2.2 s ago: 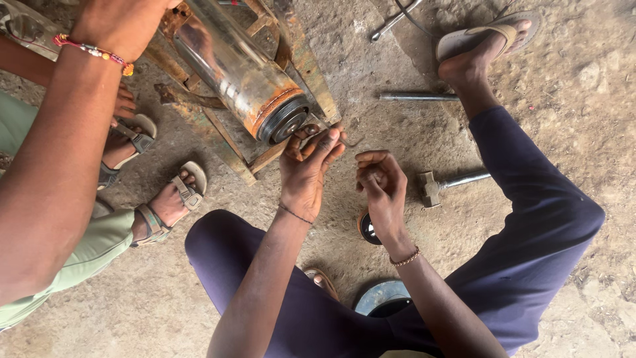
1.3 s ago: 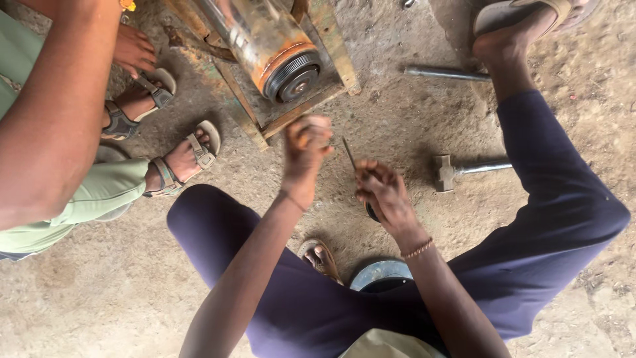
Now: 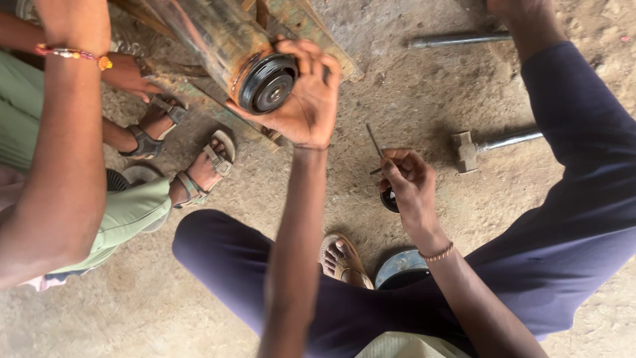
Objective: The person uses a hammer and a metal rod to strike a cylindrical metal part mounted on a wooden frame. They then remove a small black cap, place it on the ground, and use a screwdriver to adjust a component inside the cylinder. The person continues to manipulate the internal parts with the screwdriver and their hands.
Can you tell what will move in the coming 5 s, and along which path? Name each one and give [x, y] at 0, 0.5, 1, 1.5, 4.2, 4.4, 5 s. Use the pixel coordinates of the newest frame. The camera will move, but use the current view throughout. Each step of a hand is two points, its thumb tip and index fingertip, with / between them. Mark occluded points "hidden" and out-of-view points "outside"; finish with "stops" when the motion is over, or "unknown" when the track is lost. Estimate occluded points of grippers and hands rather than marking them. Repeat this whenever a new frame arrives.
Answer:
L-shaped hex key: [377, 147] [275, 129] [278, 130] [281, 128] [304, 114] [271, 120] [308, 113]
dark metal pipe: [461, 40] [461, 40] [461, 40] [461, 40] [405, 55] [358, 65] [272, 206]
left hand: [231, 111]/[286, 50] [214, 114]/[253, 100] [219, 105]/[251, 94] [225, 108]/[249, 96] unknown
right hand: [383, 162]/[382, 158] [293, 146]/[286, 146] [308, 134]/[289, 144] [306, 129]/[293, 139] outside/[450, 6] [451, 7]/[365, 47] [247, 267]/[234, 246]

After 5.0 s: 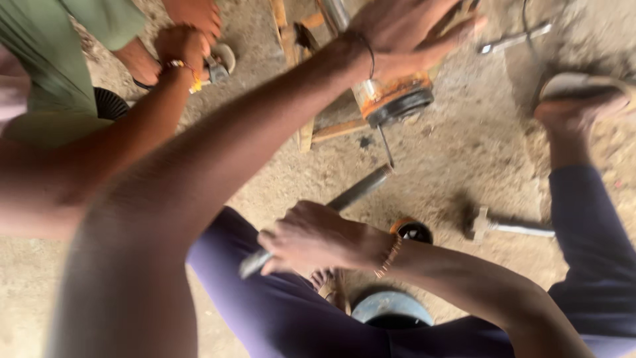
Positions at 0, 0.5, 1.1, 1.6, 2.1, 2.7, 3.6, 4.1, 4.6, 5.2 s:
L-shaped hex key: [386, 146] [382, 141] [358, 145] [361, 151] [379, 150] [382, 148] [378, 145] [385, 157] [379, 159] [386, 159]
dark metal pipe: [318, 218] [355, 179] [337, 179] [387, 142] stops
rusty steel cylindrical motor: hidden hidden [369, 112] [382, 113] [392, 111] [392, 103] [387, 100] stops
right hand: [267, 269]/[257, 241] [335, 182]/[338, 177] [322, 207]/[318, 200] [374, 181]/[352, 180] [369, 170]/[362, 159] [380, 172]/[366, 164] [389, 161]/[379, 168] [406, 167]/[363, 176] [384, 175]/[381, 166] [417, 174]/[380, 184]

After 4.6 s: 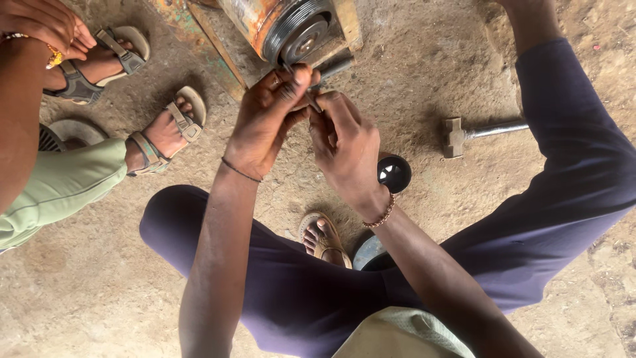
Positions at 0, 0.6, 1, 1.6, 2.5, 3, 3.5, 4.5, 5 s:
L-shaped hex key: [308, 94] [313, 93] [314, 86] [307, 83] [309, 89] [311, 83] stops
left hand: [300, 86]/[308, 79] [301, 84]/[283, 73] [309, 87]/[301, 72] [301, 86]/[287, 64] [294, 74]/[295, 73] [304, 77]/[294, 58] [307, 72]/[300, 66] [316, 72]/[312, 74] [304, 83]/[289, 63]
right hand: [323, 111]/[315, 102] [352, 99]/[316, 123] [319, 104]/[321, 97] [327, 110]/[312, 122] [327, 99]/[313, 116] [344, 98]/[325, 92] [337, 105]/[335, 100] [323, 99]/[319, 97] [352, 116]/[349, 96]

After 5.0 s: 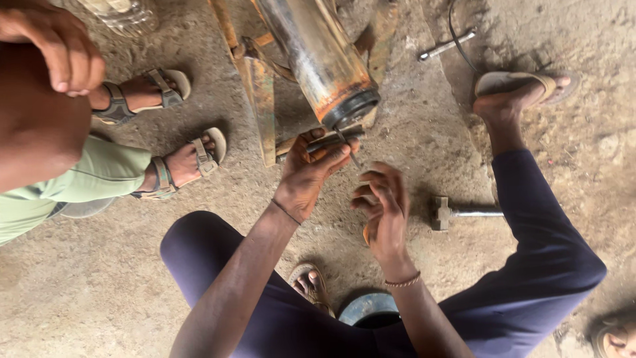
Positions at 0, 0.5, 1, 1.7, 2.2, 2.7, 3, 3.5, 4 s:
L-shaped hex key: [351, 154] [346, 158] [348, 157] [349, 154] [340, 157] [387, 195] [393, 202] [403, 215] [403, 215]
rusty steel cylindrical motor: [318, 58] [318, 58] [318, 58] [318, 58] [318, 58] [318, 58] [318, 58] [299, 36] outside
rusty frame stand: [308, 87] [308, 87] [308, 87] [308, 87] [308, 87] [308, 87] [308, 87] [289, 68] [323, 50]
left hand: [343, 150]/[330, 133] [341, 145]/[333, 134] [344, 149]/[335, 134] [340, 150]/[324, 141] [338, 147]/[322, 137] [276, 107]/[272, 108] [107, 41]/[94, 8] outside outside
right hand: [374, 182]/[372, 166] [371, 167]/[364, 165] [373, 191]/[368, 177] [375, 200]/[371, 193] [343, 173]/[340, 175] [393, 200]/[397, 194] [435, 127]/[427, 110] outside [498, 2]/outside

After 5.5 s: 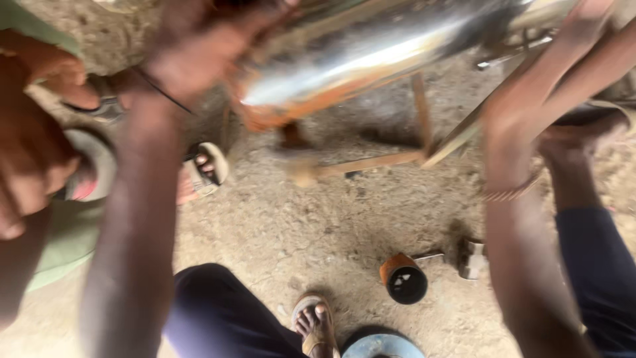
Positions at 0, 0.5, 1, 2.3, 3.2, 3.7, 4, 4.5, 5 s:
L-shaped hex key: [428, 256] [428, 256] [428, 256] [423, 262] [494, 227] [496, 219] [488, 218] [498, 197] hidden
rusty steel cylindrical motor: [383, 48] [454, 88] [479, 239] stops
rusty frame stand: [368, 114] [439, 129] [390, 138] [410, 191] [411, 201] [414, 190] stops
left hand: [272, 36]/outside [410, 113]/[343, 42] [328, 80]/[344, 43] [361, 159]/[330, 107] [355, 157]/[328, 110] [358, 153]/[322, 107] [361, 155]/[331, 109] [364, 159]/[347, 119] [364, 156]/[328, 110]
right hand: [582, 55]/outside [615, 63]/outside [483, 253]/[465, 252] [424, 258]/[433, 236] [509, 261]/[532, 252] [534, 246]/[537, 229] [506, 230]/[483, 208] [526, 220]/[501, 213] [516, 214]/[498, 220]

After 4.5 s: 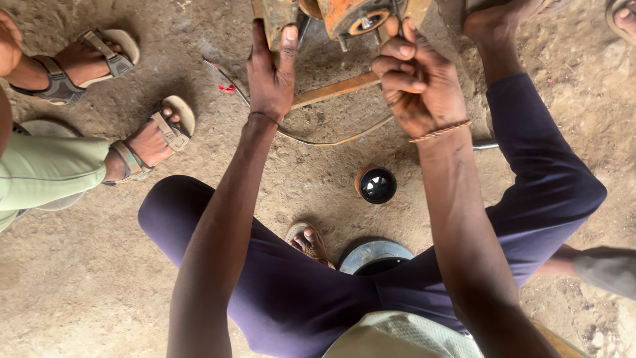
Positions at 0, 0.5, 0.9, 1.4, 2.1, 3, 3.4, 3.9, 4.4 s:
L-shaped hex key: [399, 25] hidden hidden hidden [406, 42] [394, 35] [395, 40] [405, 56] [408, 53]
rusty steel cylindrical motor: [358, 15] [358, 15] [358, 15] outside outside outside outside stops
left hand: [290, 38]/[273, 16] [291, 38]/[256, 17] [288, 38]/[259, 19] [396, 87]/[397, 49] [393, 50]/[396, 32] [349, 56]/[325, 25] [377, 51]/[391, 46] [388, 33]/[402, 31] [390, 31]/[404, 32]
right hand: [419, 27]/[399, 28] [405, 18]/[395, 31] [399, 14]/[396, 39] [426, 42]/outside [409, 65]/[392, 74] [400, 61]/[385, 84] [403, 60]/[392, 82] [424, 124]/[412, 126] [418, 154]/[436, 138]

